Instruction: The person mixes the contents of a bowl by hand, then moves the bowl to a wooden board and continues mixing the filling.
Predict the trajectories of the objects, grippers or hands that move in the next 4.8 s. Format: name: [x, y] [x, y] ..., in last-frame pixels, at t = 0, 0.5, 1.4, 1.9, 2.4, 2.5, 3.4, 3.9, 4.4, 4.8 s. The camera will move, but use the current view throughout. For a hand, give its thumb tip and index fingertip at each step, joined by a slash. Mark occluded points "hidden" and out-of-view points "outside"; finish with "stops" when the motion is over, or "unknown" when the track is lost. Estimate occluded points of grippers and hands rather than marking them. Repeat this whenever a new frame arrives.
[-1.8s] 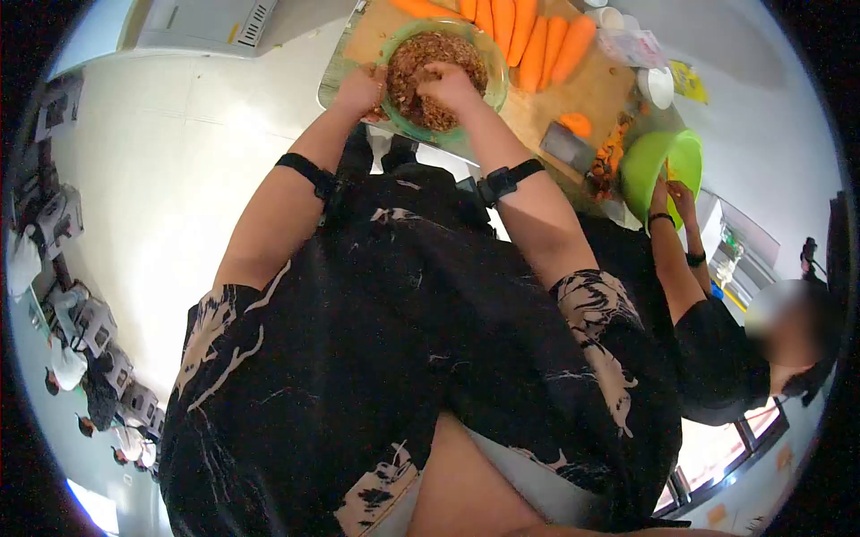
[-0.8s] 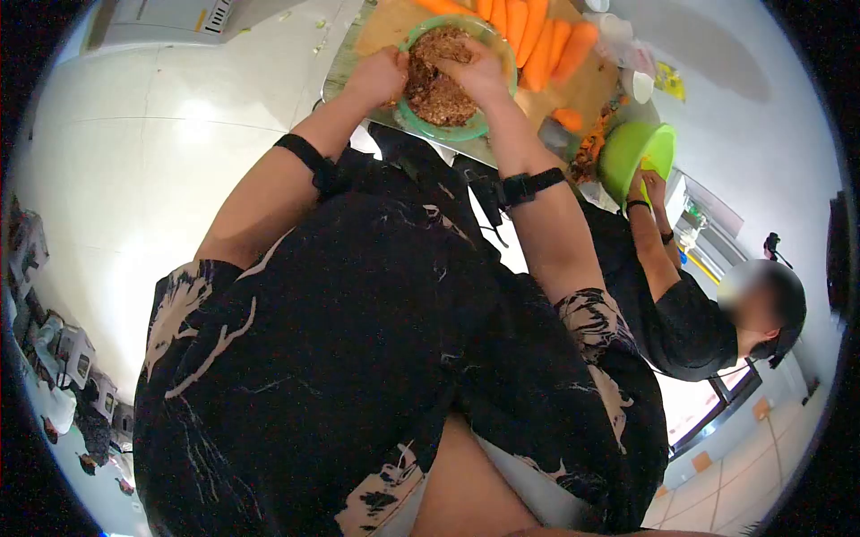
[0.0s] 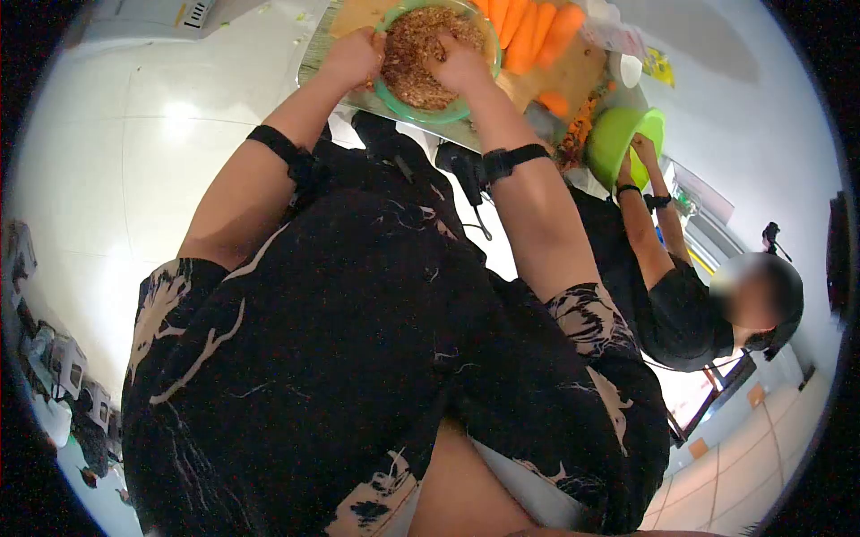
right hand: [426, 65]/[435, 39] [424, 65]/[436, 34] [420, 48]/[433, 23] [431, 40]/[439, 20] [439, 40]/[447, 26] [448, 60]/[453, 48] [433, 53]/[440, 41] [427, 70]/[436, 62] [417, 75]/[420, 63] [420, 66]/[432, 53]

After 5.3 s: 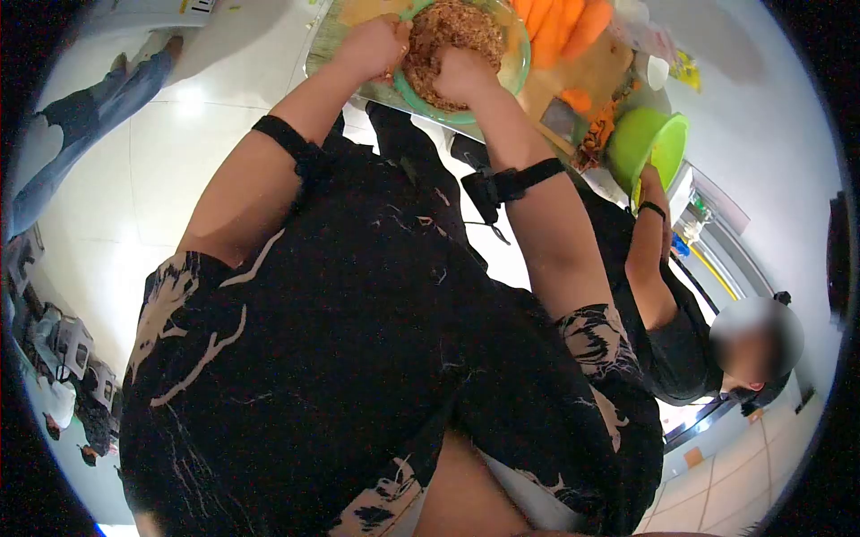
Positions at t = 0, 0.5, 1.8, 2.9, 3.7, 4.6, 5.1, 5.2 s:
left hand: [411, 23]/[399, 37] [411, 18]/[400, 27] [410, 28]/[397, 38] [412, 29]/[398, 36] [420, 18]/[405, 24] [421, 16]/[408, 23] [417, 16]/[401, 23] [417, 15]/[400, 18]
right hand: [432, 81]/[442, 61] [432, 62]/[439, 49] [432, 70]/[440, 56] [450, 79]/[461, 69] [459, 55]/[471, 42] [445, 66]/[453, 54] [444, 63]/[451, 52] [449, 42]/[458, 30]

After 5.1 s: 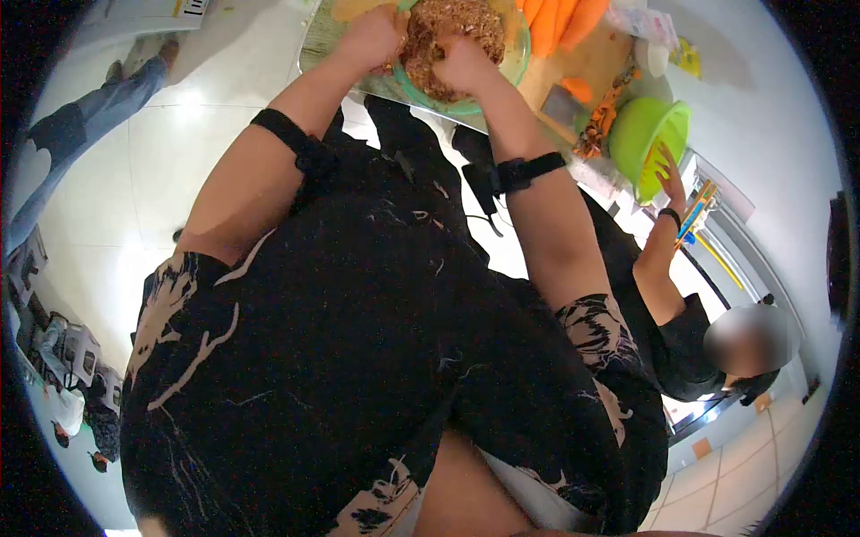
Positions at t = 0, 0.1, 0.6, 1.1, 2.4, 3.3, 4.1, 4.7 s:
translucent green bowl of minced meat filling: [461, 50] [462, 47] [463, 45] [464, 46] [465, 47] [464, 41] [447, 37] [444, 35]
left hand: [404, 14]/[389, 23] [404, 14]/[388, 17] [408, 14]/[394, 19] [407, 14]/[389, 24] [417, 12]/[401, 24] [409, 31]/[401, 40] [400, 39]/[392, 46] [396, 38]/[391, 44]
right hand: [434, 61]/[441, 48] [438, 40]/[447, 26] [442, 40]/[457, 22] [454, 52]/[465, 39] [456, 47]/[468, 31] [465, 53]/[473, 27] [466, 49]/[457, 23] [464, 38]/[475, 7]

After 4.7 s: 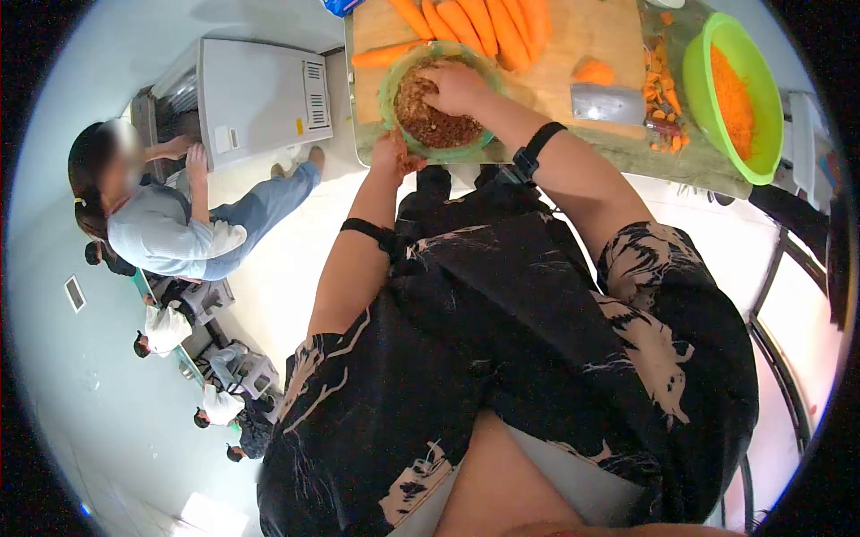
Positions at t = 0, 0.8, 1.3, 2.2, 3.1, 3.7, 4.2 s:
right hand: [428, 102]/[426, 71] [450, 118]/[445, 98] [449, 125]/[446, 107] [417, 106]/[419, 92] [435, 128]/[426, 119] [420, 86]/[435, 91] [447, 105]/[451, 90]

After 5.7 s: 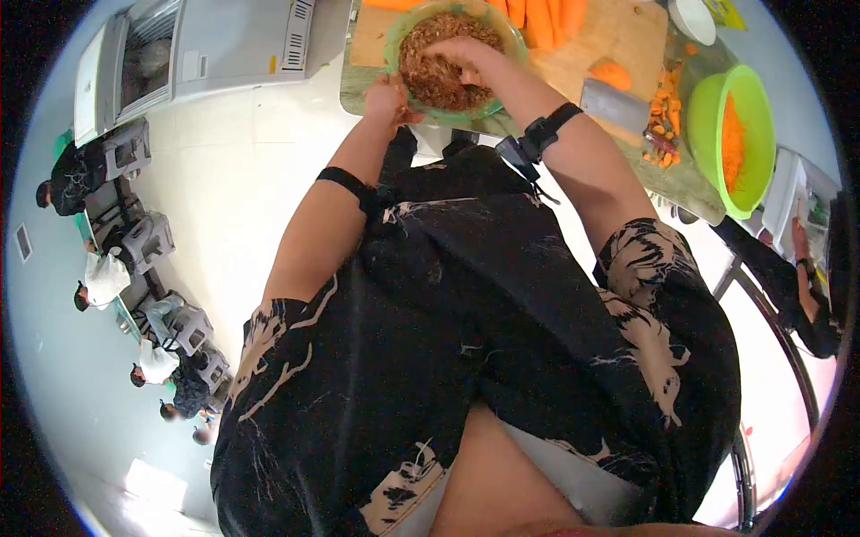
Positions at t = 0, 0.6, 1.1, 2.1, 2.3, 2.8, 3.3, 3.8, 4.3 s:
translucent green bowl of minced meat filling: [453, 62] [455, 60] [456, 58] [463, 61] [468, 67] [470, 72] [475, 78] [469, 73] [471, 71]
left hand: [401, 71]/[402, 77] [399, 71]/[401, 77] [396, 71]/[397, 81] [409, 69]/[411, 74] [412, 69]/[414, 77] [411, 68]/[417, 76] [422, 77]/[426, 83] stops
right hand: [426, 62]/[430, 57] [430, 76]/[435, 70] [454, 76]/[458, 57] [454, 60]/[457, 39] [456, 96]/[465, 74] [451, 93]/[471, 72] [459, 102]/[472, 78] [460, 93]/[482, 72] [472, 84]/[483, 59]

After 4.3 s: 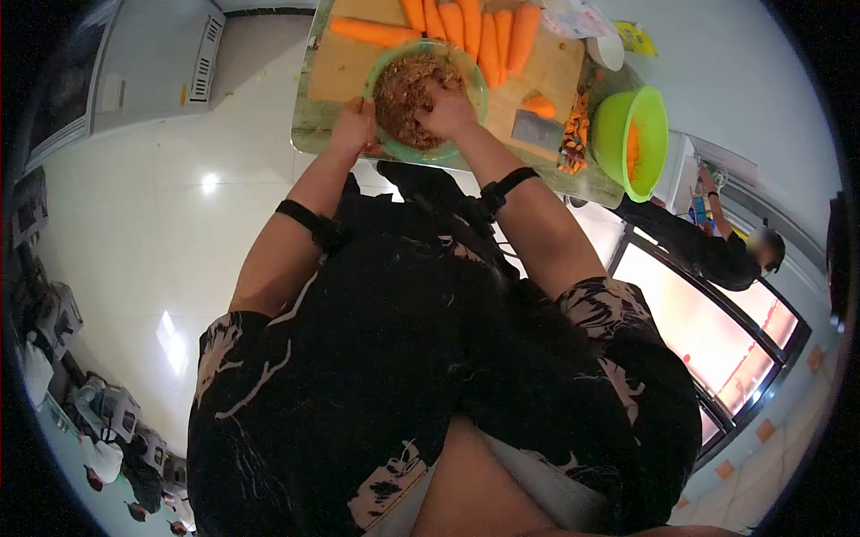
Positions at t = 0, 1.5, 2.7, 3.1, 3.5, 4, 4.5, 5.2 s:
right hand: [422, 114]/[432, 87] [403, 85]/[413, 65] [407, 129]/[413, 112] [421, 121]/[428, 105] [412, 88]/[422, 78] [411, 89]/[423, 73] [424, 93]/[432, 78] [394, 114]/[399, 93]

